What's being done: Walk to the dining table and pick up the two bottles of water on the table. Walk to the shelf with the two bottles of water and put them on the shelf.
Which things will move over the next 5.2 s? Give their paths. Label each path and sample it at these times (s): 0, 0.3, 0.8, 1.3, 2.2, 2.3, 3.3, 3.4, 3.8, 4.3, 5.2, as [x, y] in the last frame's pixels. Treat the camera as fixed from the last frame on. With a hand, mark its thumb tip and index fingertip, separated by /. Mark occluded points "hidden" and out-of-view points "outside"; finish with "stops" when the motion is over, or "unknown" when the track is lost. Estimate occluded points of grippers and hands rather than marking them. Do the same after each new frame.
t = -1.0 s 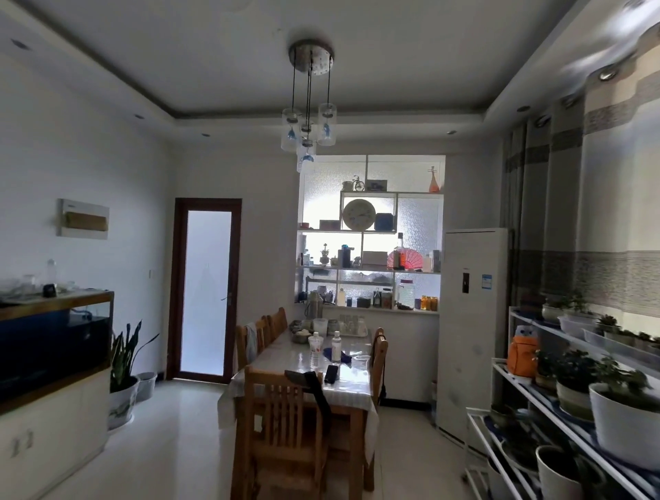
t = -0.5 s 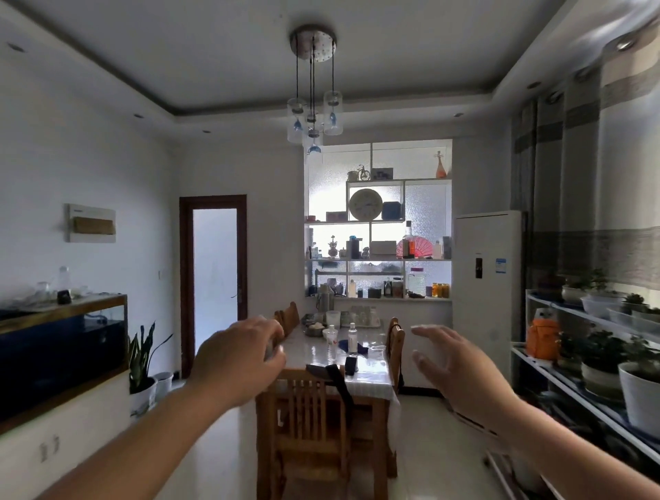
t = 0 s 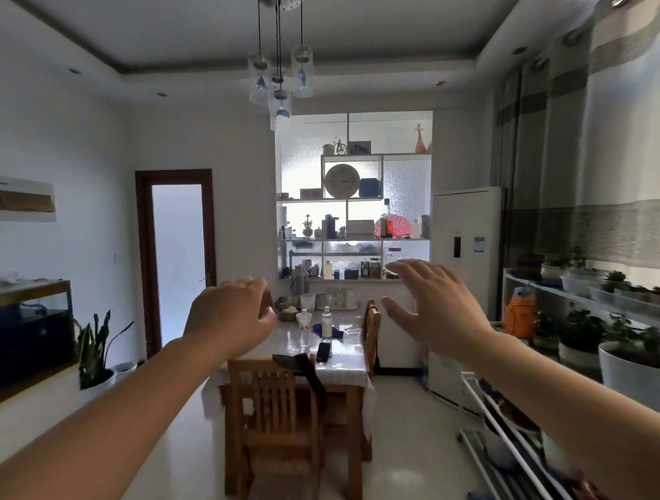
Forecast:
ribbed clear water bottle with red label: [304, 329] [304, 329] [304, 329] [304, 329] [304, 329] [304, 329] [304, 329] [304, 329] [303, 328] [304, 324] [357, 277]
clear water bottle with white label: [327, 324] [327, 324] [327, 324] [327, 324] [327, 324] [327, 324] [327, 324] [327, 324] [326, 323] [330, 320] [380, 277]
left hand: [276, 303]/[269, 288] [324, 267]/[317, 255] [332, 265]/[327, 258] [321, 261]/[318, 259] [325, 277]/[320, 276] [323, 281]/[317, 280] [312, 322]/[296, 320] [313, 323]/[297, 322] [314, 325]/[301, 323] [313, 321]/[305, 320] [362, 270]/[358, 275]
right hand: [378, 297]/[384, 257] [407, 266]/[411, 237] [383, 266]/[388, 244] [360, 258]/[364, 242] [350, 278]/[352, 269] [347, 281]/[349, 273] [329, 317]/[332, 314] [327, 318]/[329, 314] [324, 324]/[326, 319] [327, 320]/[329, 315] [375, 271]/[380, 272]

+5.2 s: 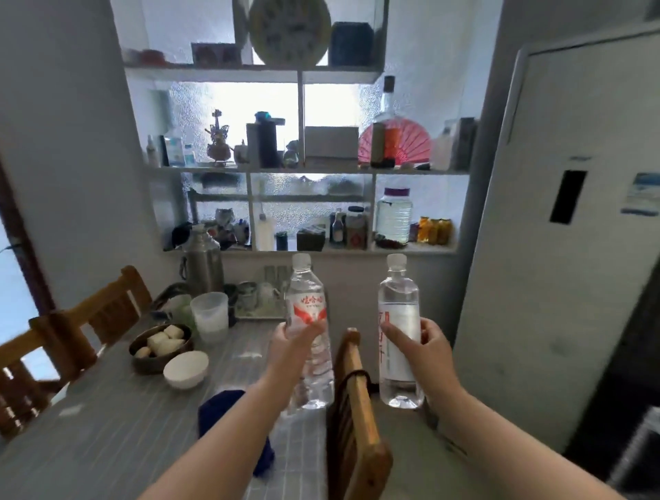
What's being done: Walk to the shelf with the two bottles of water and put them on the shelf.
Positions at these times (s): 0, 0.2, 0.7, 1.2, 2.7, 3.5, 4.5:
ribbed clear water bottle with red label: [308, 333] [376, 325] [453, 300] [407, 250] [414, 223] [420, 223] [424, 227]
clear water bottle with white label: [399, 333] [464, 323] [518, 299] [457, 254] [441, 224] [443, 229] [442, 230]
left hand: [329, 318]/[312, 320] [403, 312]/[381, 317] [485, 287]/[456, 289] [431, 237]/[407, 244] [425, 216]/[418, 219] [429, 223]/[420, 223] [431, 228]/[424, 224]
right hand: [383, 324]/[398, 319] [453, 312]/[460, 320] [520, 287]/[517, 288] [454, 241]/[456, 244] [437, 215]/[441, 215] [433, 224]/[443, 222] [433, 226]/[442, 223]

